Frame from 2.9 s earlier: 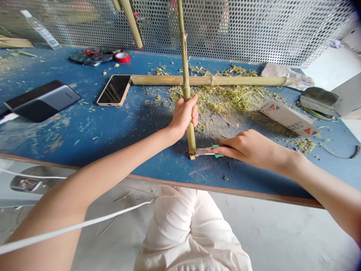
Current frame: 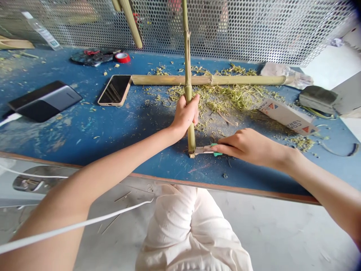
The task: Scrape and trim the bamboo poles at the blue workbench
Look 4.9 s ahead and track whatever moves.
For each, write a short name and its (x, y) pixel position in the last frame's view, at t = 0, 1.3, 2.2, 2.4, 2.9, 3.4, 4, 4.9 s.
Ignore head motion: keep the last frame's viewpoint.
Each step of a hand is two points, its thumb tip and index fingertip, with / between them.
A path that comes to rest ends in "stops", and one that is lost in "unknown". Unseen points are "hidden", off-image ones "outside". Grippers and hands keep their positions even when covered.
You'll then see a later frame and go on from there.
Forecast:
left hand: (203, 91)/(197, 100) (202, 93)/(197, 100) (202, 93)/(198, 97) (202, 90)/(198, 99) (199, 82)/(196, 100) (199, 84)/(196, 101) stops

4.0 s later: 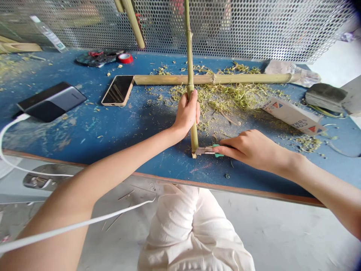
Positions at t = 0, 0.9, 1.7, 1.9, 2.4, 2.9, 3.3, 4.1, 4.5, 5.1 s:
left hand: (200, 85)/(200, 97) (199, 84)/(201, 98) (206, 90)/(201, 100) stops

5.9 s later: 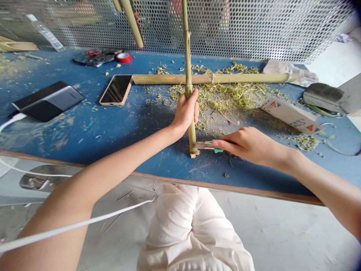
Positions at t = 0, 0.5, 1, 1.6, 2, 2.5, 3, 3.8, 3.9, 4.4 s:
green and black utility knife: (218, 147) (218, 148) (218, 148) (219, 140) (216, 153) (216, 152) (214, 149) (221, 139) (221, 138) (218, 146)
left hand: (202, 79)/(198, 101) (202, 84)/(201, 97) (202, 86)/(200, 99) (203, 85)/(200, 98) (201, 87)/(200, 100) (200, 89)/(199, 99) (199, 89)/(198, 100) (203, 85)/(203, 101) stops
right hand: (213, 144)/(223, 151) (212, 144)/(225, 152) (211, 144)/(227, 153) (218, 141)/(224, 147) (219, 159)/(220, 150) (217, 159)/(220, 150) (215, 156)/(220, 149) (223, 144)/(227, 146) (223, 138)/(233, 150) (215, 143)/(236, 157)

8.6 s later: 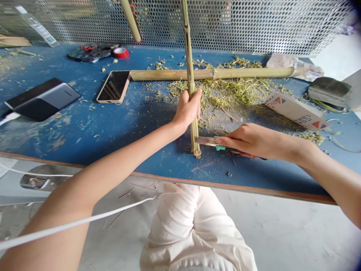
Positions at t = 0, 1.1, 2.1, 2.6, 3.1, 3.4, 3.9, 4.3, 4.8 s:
right hand: (217, 141)/(232, 153) (217, 141)/(230, 153) (216, 143)/(237, 155) stops

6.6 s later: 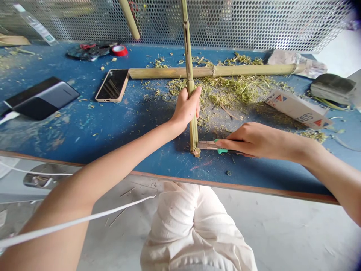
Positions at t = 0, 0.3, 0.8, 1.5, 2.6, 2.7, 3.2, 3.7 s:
green and black utility knife: (222, 147) (222, 147) (222, 146) (220, 142) (222, 147) (222, 147) (220, 137) (219, 140)
right hand: (217, 143)/(236, 154) (217, 143)/(235, 154) (217, 142)/(235, 152) (216, 141)/(236, 153) (217, 144)/(237, 155) (217, 143)/(237, 154) (215, 132)/(238, 151) (214, 136)/(235, 152)

